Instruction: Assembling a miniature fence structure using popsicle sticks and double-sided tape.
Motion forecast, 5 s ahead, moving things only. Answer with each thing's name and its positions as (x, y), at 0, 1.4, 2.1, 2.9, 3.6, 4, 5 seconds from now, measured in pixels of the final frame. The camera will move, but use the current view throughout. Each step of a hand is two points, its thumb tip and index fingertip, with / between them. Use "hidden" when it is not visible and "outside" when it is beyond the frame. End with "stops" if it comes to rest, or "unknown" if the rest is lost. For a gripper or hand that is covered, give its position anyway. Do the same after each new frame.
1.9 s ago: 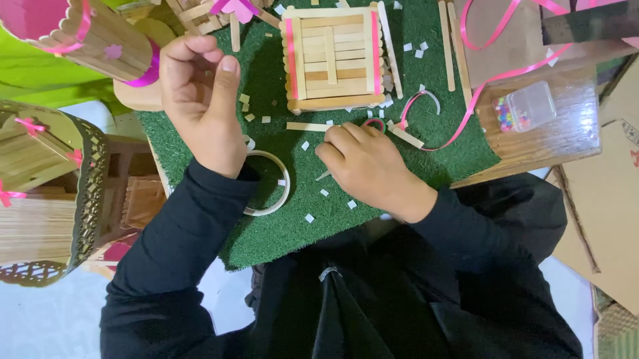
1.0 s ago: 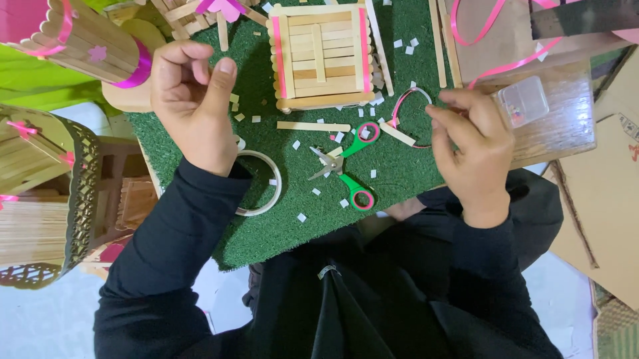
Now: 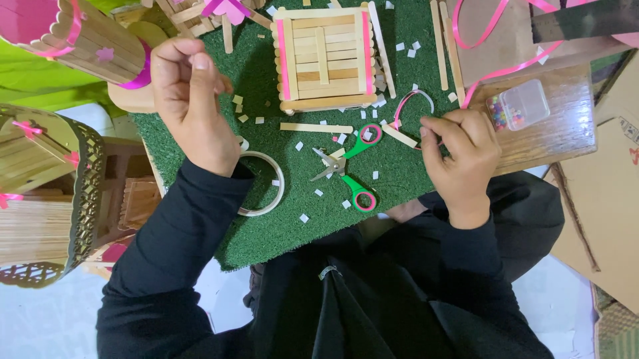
green and pink scissors: (346, 168) (346, 168) (346, 168) (346, 168) (346, 168) (349, 171) (380, 180)
roll of white double-sided tape: (254, 183) (250, 185) (312, 205) (302, 220) (269, 222) (254, 217) (268, 220)
long strip of white tape: hidden hidden hidden (342, 144) (327, 146) (312, 138) (323, 138)
left hand: (199, 57)/(199, 51) (237, 162)/(234, 149) (300, 170)/(297, 155) (321, 182)/(313, 164) (295, 184)/(303, 175) (281, 181)/(272, 174) (295, 175)/(297, 163)
right hand: (429, 121)/(424, 121) (401, 141)/(396, 141) (348, 225)/(338, 182) (351, 135)/(375, 77) (389, 100)/(387, 70) (362, 193)/(363, 152) (389, 215)/(388, 158)

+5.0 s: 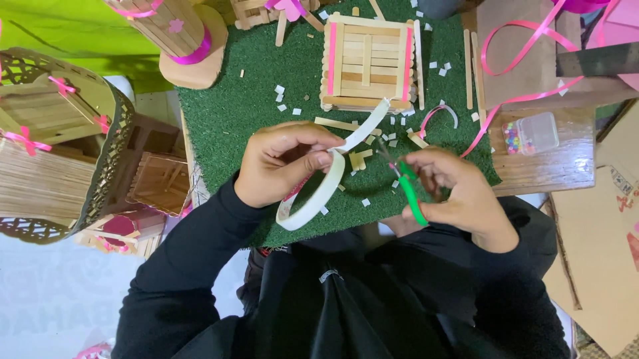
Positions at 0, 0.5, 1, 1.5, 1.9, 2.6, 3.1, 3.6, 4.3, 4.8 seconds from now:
green and pink scissors: (402, 179) (380, 175) (381, 177) (436, 172) (514, 152) (546, 121) (550, 124) (519, 161) (431, 183) (425, 158)
roll of white double-sided tape: (310, 190) (322, 196) (321, 196) (309, 197) (304, 191) (305, 187) (304, 187) (331, 207) (332, 221) (327, 228)
long strip of white tape: (367, 126) (379, 134) (378, 131) (448, 108) (494, 101) (523, 85) (530, 80) (475, 132) (387, 167) (389, 169)
left hand: (335, 157)/(339, 145) (343, 161)/(351, 152) (344, 161)/(352, 151) (337, 171)/(344, 153) (332, 161)/(329, 144) (332, 158)/(330, 143) (330, 160)/(329, 142) (353, 183)/(373, 148) (360, 197)/(381, 173) (352, 213)/(379, 182)
right hand: (404, 215)/(409, 162) (379, 221)/(378, 166) (378, 223)/(381, 179) (420, 214)/(432, 166) (524, 181)/(489, 160) (516, 144)/(531, 130) (518, 146)/(536, 131) (509, 197)/(497, 159) (431, 222)/(418, 173) (390, 173)/(419, 146)

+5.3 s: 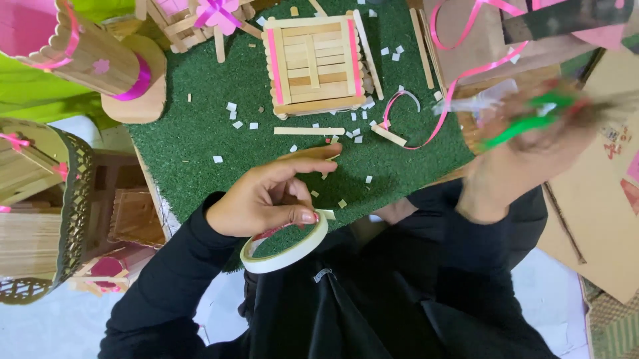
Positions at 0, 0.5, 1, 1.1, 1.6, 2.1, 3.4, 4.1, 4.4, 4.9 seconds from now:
green and pink scissors: (534, 114) (570, 48) (572, 47) (571, 46) (558, 53) (607, 104) (358, 122) (377, 190) (372, 193) (367, 194)
roll of white double-sided tape: (285, 241) (287, 242) (287, 241) (287, 240) (286, 242) (276, 196) (291, 229) (299, 230) (295, 232) (293, 234)
long strip of white tape: (474, 103) (533, 48) (540, 46) (540, 44) (543, 45) stops
left hand: (315, 219)/(333, 168) (318, 219)/(337, 166) (316, 218)/(334, 171) (316, 216)/(333, 170) (316, 218)/(334, 171) (297, 168)/(287, 160) (298, 188)/(322, 189) (309, 191)/(320, 173) (308, 193)/(322, 178) (307, 197)/(321, 182)
right hand: (491, 103)/(569, 96) (537, 45)/(602, 28) (545, 44)/(605, 21) (552, 52)/(608, 31) (564, 56)/(612, 37) (617, 80)/(609, 108) (330, 171)/(336, 119) (382, 233)/(375, 183) (380, 226)/(368, 185) (377, 214)/(366, 186)

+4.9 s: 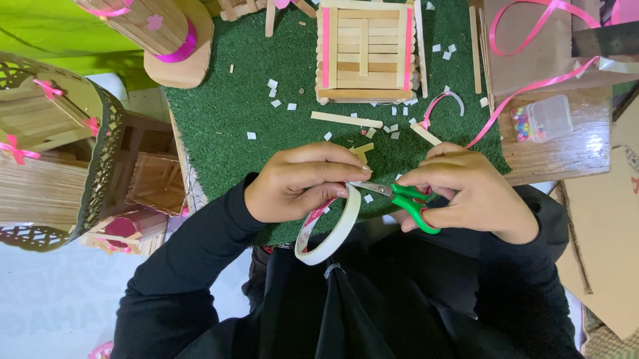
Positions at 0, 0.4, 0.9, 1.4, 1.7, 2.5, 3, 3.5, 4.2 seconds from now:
green and pink scissors: (398, 194) (397, 195) (404, 188) (406, 155) stops
roll of white double-sided tape: (327, 224) (324, 222) (328, 212) (287, 209) (281, 206) (307, 152) (337, 167) (327, 141) (307, 128)
short piece of white tape: hidden hidden (360, 143) (360, 155) (361, 164) (388, 49) (368, 25) (373, 48) (364, 39)
left hand: (346, 189)/(364, 176) (348, 188)/(364, 174) (345, 173)/(358, 143) (330, 215)/(358, 144) (321, 218)/(360, 153) (346, 136)/(364, 127) (347, 131)/(363, 137) (340, 109)/(369, 80) (334, 102)/(357, 55)
right hand: (406, 216)/(399, 186) (397, 222)/(397, 192) (404, 222)/(422, 181) (408, 194)/(401, 180) (373, 152)/(372, 140) (409, 45)/(417, 49) (374, 32)/(376, 30) (382, 45)/(390, 49) (372, 28)/outside

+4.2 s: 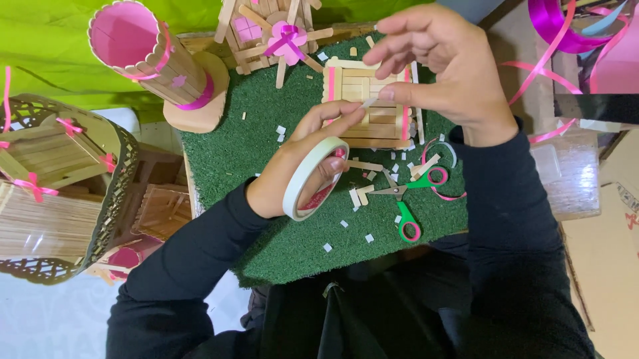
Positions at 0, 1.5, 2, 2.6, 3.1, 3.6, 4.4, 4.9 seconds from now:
roll of white double-sided tape: (316, 178) (246, 217) (265, 217) (352, 202) (352, 200) (351, 200) (351, 199) (338, 217)
short piece of white tape: (369, 102) (416, 101) (376, 108) (368, 103) (364, 105) stops
left hand: (342, 156)/(363, 115) (271, 193)/(284, 192) (290, 200)/(306, 191) (348, 173)/(356, 173) (345, 173)/(355, 172) (344, 172)/(359, 171) (346, 171)/(359, 166) (338, 182)/(359, 179)
right hand: (376, 90)/(380, 29) (428, 93)/(466, 81) (383, 95)/(389, 75) (375, 89)/(370, 70) (372, 90)/(367, 73) (373, 87)/(362, 72) (368, 87)/(359, 63) (366, 97)/(364, 85)

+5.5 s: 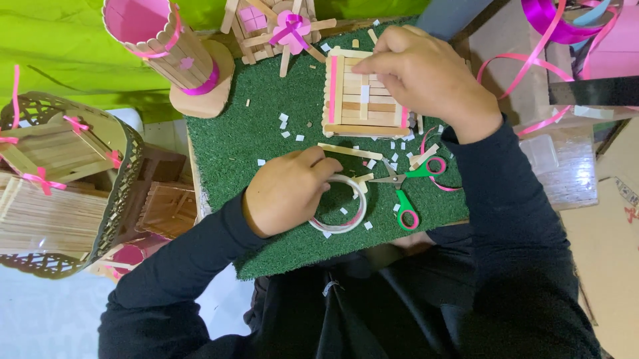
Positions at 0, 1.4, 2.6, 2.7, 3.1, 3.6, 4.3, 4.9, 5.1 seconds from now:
short piece of white tape: (364, 94) (364, 90) (363, 79) (363, 79) (365, 81) (368, 82) (373, 90) (373, 82) (375, 82)
short cut popsicle stick: (364, 96) (372, 86) (366, 73) (366, 73) (369, 74) (371, 76) (375, 87) (376, 78) (378, 79)
left hand: (321, 182)/(335, 170) (352, 95)/(348, 98) (346, 98)/(354, 81) (347, 99)/(355, 81) (348, 102)/(356, 83) (346, 100)/(359, 84) (354, 109)/(364, 94) stops
right hand: (379, 69)/(357, 71) (373, 77)/(378, 70) (366, 78)/(407, 98) (367, 79)/(407, 102) (367, 83)/(406, 102) (374, 74)/(378, 83) (387, 83)/(387, 96) (371, 86)/(380, 86) (370, 83)/(379, 88)

